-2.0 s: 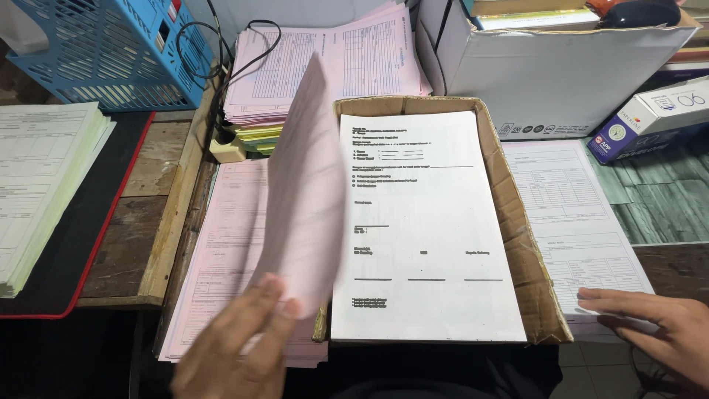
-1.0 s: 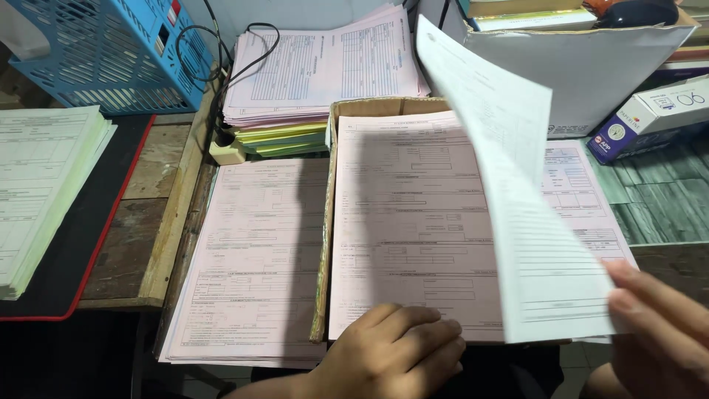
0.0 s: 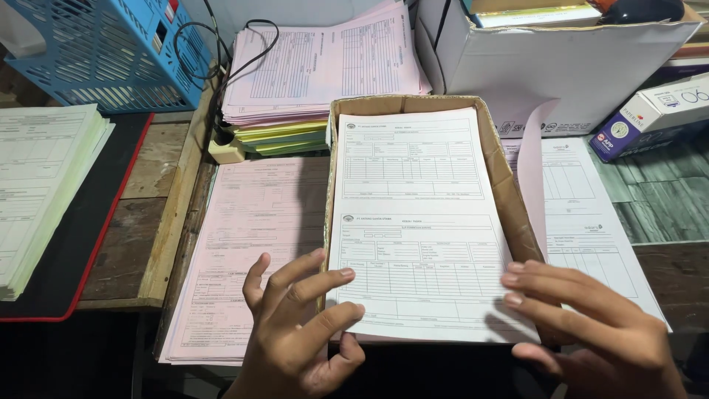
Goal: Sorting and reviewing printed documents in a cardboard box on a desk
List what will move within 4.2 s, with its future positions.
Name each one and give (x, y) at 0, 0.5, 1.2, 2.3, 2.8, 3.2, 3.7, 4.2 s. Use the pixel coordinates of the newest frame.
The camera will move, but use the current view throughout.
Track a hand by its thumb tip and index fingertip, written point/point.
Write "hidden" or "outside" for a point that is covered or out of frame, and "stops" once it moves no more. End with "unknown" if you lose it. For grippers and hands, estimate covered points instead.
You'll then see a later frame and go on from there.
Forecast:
pale pink docket form: (532, 177) (532, 177) (532, 177) (587, 209) (569, 218) (577, 201) (571, 213) (572, 211)
pink printed form: (249, 244) (249, 244) (249, 244) (249, 244) (249, 244) (249, 244) (255, 252) (241, 229)
left hand: (347, 334)/(355, 319) (374, 386)/(338, 254) (351, 375)/(324, 261) (301, 358)/(297, 298) (255, 373)/(258, 317) (248, 358)/(260, 334) (239, 345)/(249, 341) (212, 274)/(191, 264)
right hand: (513, 352)/(504, 300) (527, 343)/(532, 273) (607, 339)/(564, 263) (606, 266)/(612, 254) (612, 296)/(632, 305) (632, 293)/(605, 255) (628, 287)/(617, 272) (628, 291)/(616, 275)

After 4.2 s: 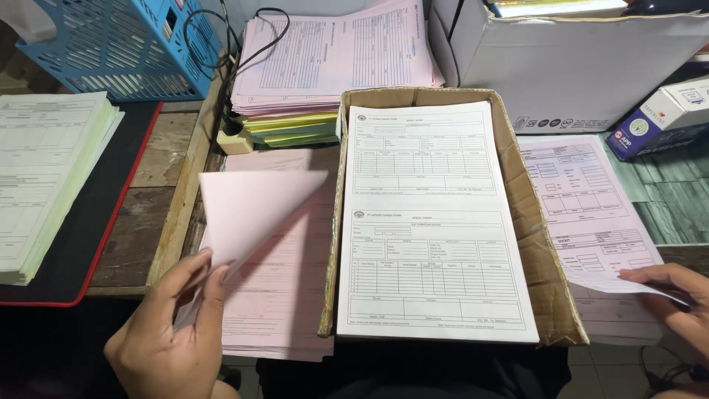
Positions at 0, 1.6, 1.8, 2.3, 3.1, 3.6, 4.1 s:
pale pink docket form: (587, 211) (555, 193) (467, 183) (438, 216) (429, 214) stops
pink printed form: (255, 222) (429, 223) (364, 217) hidden hidden hidden hidden
left hand: (222, 266)/(202, 255) (445, 337)/(448, 331) (427, 346)/(398, 364) (374, 334)/(374, 328) (396, 376)/(321, 232) (384, 361)/(323, 239) (270, 361)/(281, 313)
right hand: (641, 293)/(629, 276) (641, 351)/(610, 304) (530, 342)/(498, 292) (491, 335)/(469, 294) (499, 365)/(547, 238) (507, 370)/(557, 251) (586, 343)/(565, 289)

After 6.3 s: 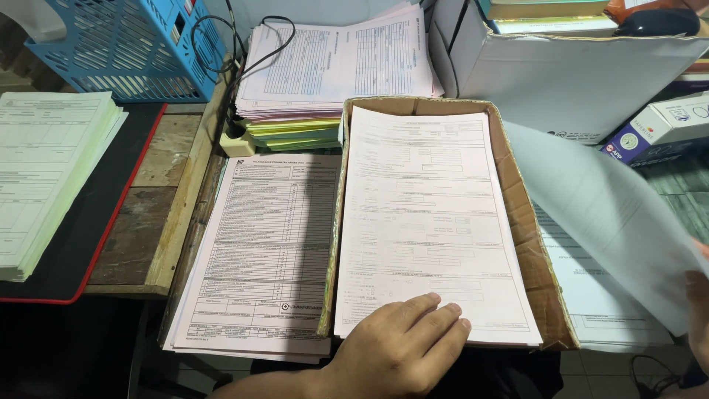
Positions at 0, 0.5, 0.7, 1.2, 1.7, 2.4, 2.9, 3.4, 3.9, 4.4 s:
pale pink docket form: (430, 219) (430, 219) (430, 219) (430, 219) (430, 219) (430, 219) (424, 276) (489, 216) (477, 220) (474, 225)
pink printed form: (427, 222) (337, 203) (262, 200) (275, 204) (303, 203) (302, 186) (296, 189) (292, 188) (288, 192) (246, 223)
white warehouse material request form: (615, 222) (556, 225) (526, 226) (427, 231) (431, 227) (434, 221) (427, 211) (454, 158) (395, 244) (381, 261)
left hand: (452, 325)/(461, 322) (271, 261)/(220, 230) (130, 281)/(66, 273) (277, 292)/(288, 276) (309, 290)/(307, 253) (311, 287)/(305, 247) (312, 288)/(303, 249) (291, 271)/(289, 245) (295, 308)/(292, 262) (292, 314)/(275, 288)

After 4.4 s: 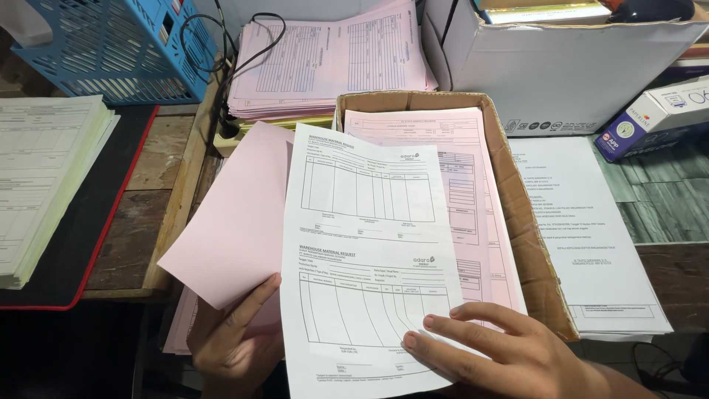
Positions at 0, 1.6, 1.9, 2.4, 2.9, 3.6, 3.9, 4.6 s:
pale pink docket form: (465, 216) hidden hidden hidden (184, 255) (226, 234) (245, 251) (246, 260)
pink printed form: (493, 216) (493, 216) (493, 216) (493, 216) (493, 216) (493, 216) (415, 121) (436, 155)
pink printed form: (238, 222) hidden hidden hidden (53, 272) (97, 250) (98, 251) (103, 248)
white warehouse material request form: (371, 255) (353, 270) (361, 263) (436, 214) (419, 239) (425, 223) (425, 208) (503, 221)
right hand: (448, 377)/(416, 343) (432, 390)/(413, 383) (506, 372)/(463, 323) (582, 273)/(633, 288) (477, 335)/(451, 308) (490, 328)/(456, 289) (497, 301)/(494, 277) (566, 279)/(556, 281)

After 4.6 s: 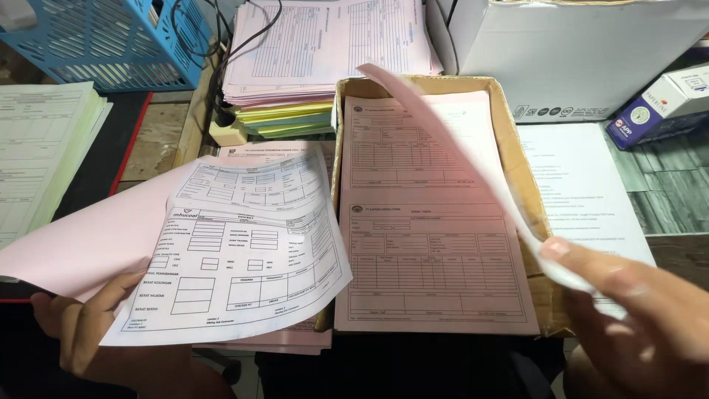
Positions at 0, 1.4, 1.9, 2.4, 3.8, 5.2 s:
pale pink docket form: (244, 249) (257, 260) (240, 260) (310, 270) (421, 214) (427, 205)
pink printed form: (443, 139) (526, 290) (526, 290) hidden hidden hidden
pink printed form: (94, 238) (136, 276) (127, 275) (119, 273) (233, 207) (248, 212)
white warehouse material request form: (515, 211) (427, 205) (427, 205) (427, 205) hidden hidden
left hand: (132, 280)/(142, 272) (216, 329)/(204, 319) unknown
right hand: (580, 272)/(569, 274) (332, 379)/(289, 369) outside/(275, 366) (398, 385)/(389, 380) (449, 347)/(418, 316) (584, 327)/(578, 313)

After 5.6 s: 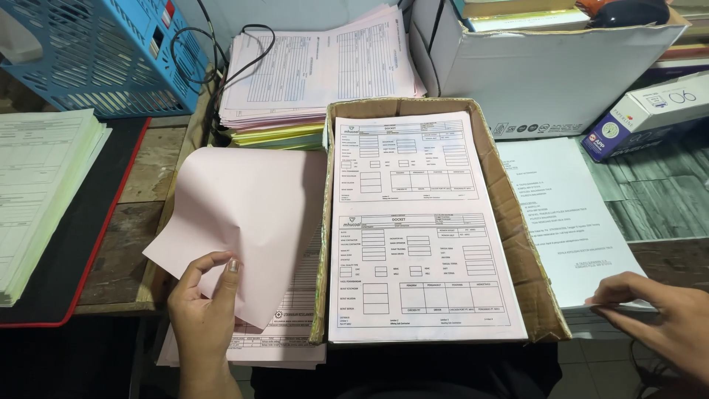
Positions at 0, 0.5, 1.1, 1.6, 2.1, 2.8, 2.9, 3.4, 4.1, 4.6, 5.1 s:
pink printed form: (244, 227) (245, 225) (242, 227) (243, 228) (243, 227) (243, 229) (242, 229) (243, 229) (235, 225) (229, 236) (347, 255)
white letter with letterhead: (571, 222) (571, 224) (570, 224) (576, 229) (563, 222) (560, 215) (563, 218) (610, 204) (412, 214) (405, 225) (415, 222)
left hand: (233, 263)/(230, 258) (234, 262)/(230, 257) (233, 262)/(230, 257) (234, 261)/(230, 256) (234, 261)/(230, 256) (235, 262)/(231, 257) (235, 263)/(231, 258) (235, 262)/(231, 256) (231, 266)/(222, 257) (217, 308)/(137, 359) (423, 369)/(438, 385)
right hand: (601, 313)/(597, 301) (623, 308)/(627, 316) (633, 311)/(599, 294) (625, 326)/(594, 311) (612, 303)/(590, 287) (611, 298)/(604, 285) (604, 305)/(593, 293) (623, 318)/(622, 278) (443, 333)/(399, 298) (405, 347)/(384, 301) (441, 351)/(495, 349)

